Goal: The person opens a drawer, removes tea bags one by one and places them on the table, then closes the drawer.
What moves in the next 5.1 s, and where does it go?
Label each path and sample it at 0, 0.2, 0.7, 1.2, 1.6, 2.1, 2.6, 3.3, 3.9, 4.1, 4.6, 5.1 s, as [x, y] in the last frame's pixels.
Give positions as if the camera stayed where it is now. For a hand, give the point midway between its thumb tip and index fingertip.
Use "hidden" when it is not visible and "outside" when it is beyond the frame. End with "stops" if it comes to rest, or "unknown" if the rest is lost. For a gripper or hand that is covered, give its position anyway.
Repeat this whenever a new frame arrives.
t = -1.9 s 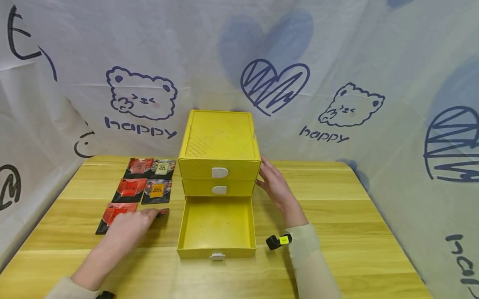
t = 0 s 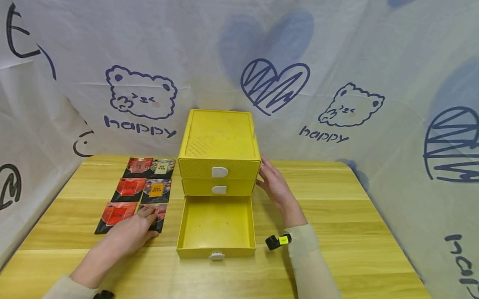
yellow drawer with white handle: [217, 227] [217, 227] [217, 227] [217, 227] [217, 227] [217, 227] [216, 226] [217, 226] [216, 222] [216, 219] [216, 214] [217, 209]
left hand: [161, 220] [161, 220] [171, 212] [188, 213] [206, 228] [220, 249] [226, 261] [224, 261] [221, 249] [221, 244] [220, 233] [220, 220]

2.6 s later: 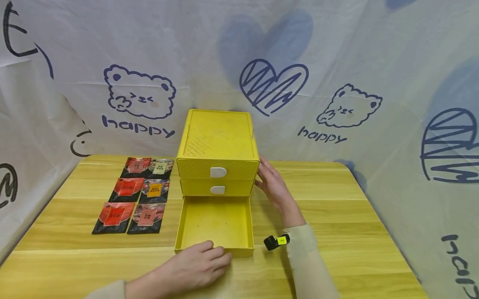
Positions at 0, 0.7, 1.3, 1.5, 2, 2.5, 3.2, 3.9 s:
yellow drawer with white handle: [215, 226] [215, 226] [215, 222] [215, 219] [214, 214] [215, 210] [216, 206] [216, 203]
left hand: [225, 261] [222, 261] [220, 250] [220, 244] [218, 233] [219, 221] [220, 212] [219, 208]

